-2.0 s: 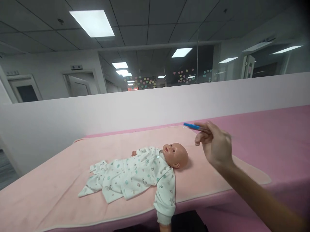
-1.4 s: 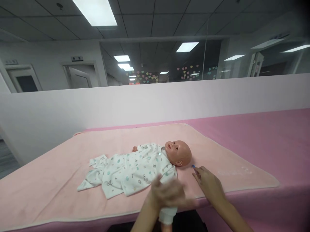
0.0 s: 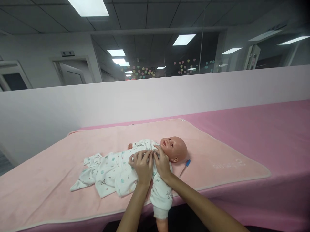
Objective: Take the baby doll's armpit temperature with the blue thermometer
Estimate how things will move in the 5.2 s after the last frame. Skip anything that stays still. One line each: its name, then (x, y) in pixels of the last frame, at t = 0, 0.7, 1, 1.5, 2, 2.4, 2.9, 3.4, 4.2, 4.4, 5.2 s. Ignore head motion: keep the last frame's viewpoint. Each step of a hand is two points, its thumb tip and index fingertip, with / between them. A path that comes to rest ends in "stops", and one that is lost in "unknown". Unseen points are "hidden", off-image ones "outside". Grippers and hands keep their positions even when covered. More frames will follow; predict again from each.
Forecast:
white patterned baby onesie: (127, 169) (127, 170) (125, 171) (126, 170) (124, 170) (126, 164) stops
left hand: (151, 154)/(153, 151) (149, 154)/(149, 151) (143, 158)/(144, 156) (144, 159)/(146, 157) (143, 159)/(145, 159) (132, 166)/(136, 166) (130, 163)/(134, 162) (129, 164)/(132, 162) (131, 164)/(132, 164) stops
right hand: (155, 153)/(153, 146) (157, 152)/(156, 152) (159, 152)/(157, 150) (148, 160)/(144, 156) (149, 157)/(148, 158) (152, 157)/(150, 156) (135, 165)/(131, 161) (138, 162)/(133, 161) (136, 163)/(134, 165) stops

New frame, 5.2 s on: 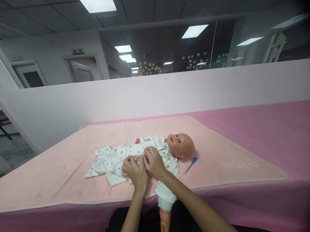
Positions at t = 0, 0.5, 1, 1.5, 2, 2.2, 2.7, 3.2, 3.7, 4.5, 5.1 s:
blue-tipped thermometer: (192, 164) (192, 164) (192, 164) (192, 164) (192, 164) (192, 164) (199, 162) (159, 140) (153, 131) hidden hidden
white patterned baby onesie: (133, 155) (133, 155) (133, 155) (133, 156) (141, 159) (137, 159) (141, 163) (141, 165) stops
left hand: (139, 157)/(138, 158) (139, 158)/(139, 157) (140, 157)/(138, 158) (135, 160)/(137, 158) (140, 147)/(140, 144) (161, 149)/(161, 146) (148, 140)/(146, 142) (141, 131)/(146, 130) (145, 125)/(147, 126) (147, 127)/(148, 130) (137, 159)/(143, 156)
right hand: (144, 156)/(143, 157) (145, 154)/(145, 157) (145, 155)/(144, 157) (146, 154)/(145, 156) (186, 170)/(183, 168) (200, 178)/(188, 173) (191, 171)/(184, 175) (164, 139)/(161, 135) (158, 133)/(155, 135) (157, 129)/(156, 127) (166, 144)/(160, 137)

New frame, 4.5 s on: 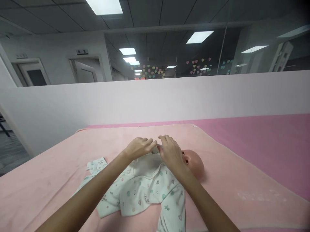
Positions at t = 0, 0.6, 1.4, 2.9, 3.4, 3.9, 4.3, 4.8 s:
white patterned baby onesie: (136, 187) (137, 187) (140, 181) stops
left hand: (149, 142)/(151, 145) (135, 187)/(143, 182) (150, 150)/(146, 157) (147, 153)/(144, 152) (140, 154)/(144, 150) (143, 158)/(145, 148) (145, 157)/(141, 145) (145, 156)/(139, 144)
right hand: (161, 145)/(159, 142) (172, 166)/(165, 156) (195, 149)/(191, 148) (198, 147)/(190, 147) (198, 147)/(190, 148) stops

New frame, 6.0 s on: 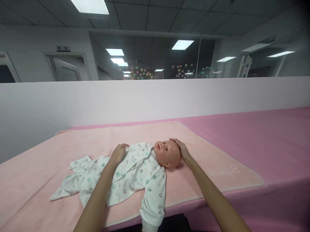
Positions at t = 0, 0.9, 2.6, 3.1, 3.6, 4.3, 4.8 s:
blue-tipped thermometer: hidden hidden hidden hidden (145, 141) (185, 184) (186, 180)
white patterned baby onesie: (126, 173) (126, 173) (126, 177) (125, 177) (124, 177) (120, 178) (122, 176)
left hand: (124, 149)/(129, 147) (130, 148)/(128, 144) (150, 159)/(148, 157) unknown
right hand: (176, 139)/(170, 139) (174, 140)/(169, 141) (173, 139)/(169, 142) (137, 152)/(140, 156) (166, 141)/(163, 145) (199, 189)/(196, 185) (159, 167)/(155, 164)

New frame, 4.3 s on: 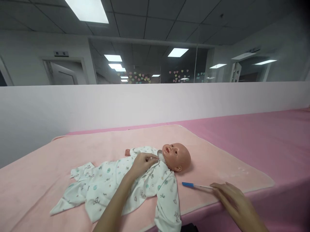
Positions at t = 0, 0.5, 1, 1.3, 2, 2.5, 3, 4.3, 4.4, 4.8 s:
left hand: (158, 159)/(159, 160) (147, 148)/(148, 149) (156, 158)/(157, 156) (156, 158)/(158, 155) (157, 156)/(158, 157) (157, 158)/(157, 156) (156, 157)/(154, 154) (157, 160)/(157, 155) stops
right hand: (213, 190)/(208, 186) (171, 169)/(165, 166) (162, 161)/(156, 157) (158, 161)/(155, 155) (158, 160)/(156, 157) (159, 160)/(156, 158) stops

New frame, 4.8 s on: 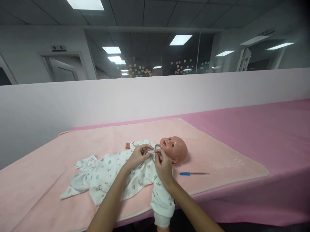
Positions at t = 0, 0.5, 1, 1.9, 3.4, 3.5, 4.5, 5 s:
white patterned baby onesie: (131, 175) (131, 175) (132, 175) (126, 178) stops
left hand: (154, 154)/(154, 149) (153, 153)/(154, 149) (152, 154)/(154, 148) (141, 169)/(146, 156) (144, 164)/(141, 165) (144, 164)/(144, 161) (143, 162)/(145, 161) (140, 161)/(142, 162)
right hand: (156, 154)/(154, 153) (156, 154)/(155, 153) (158, 152)/(156, 153) (145, 160)/(139, 161) (146, 161)/(141, 161) (147, 162)/(142, 161) (147, 160)/(144, 159) (147, 159)/(144, 158)

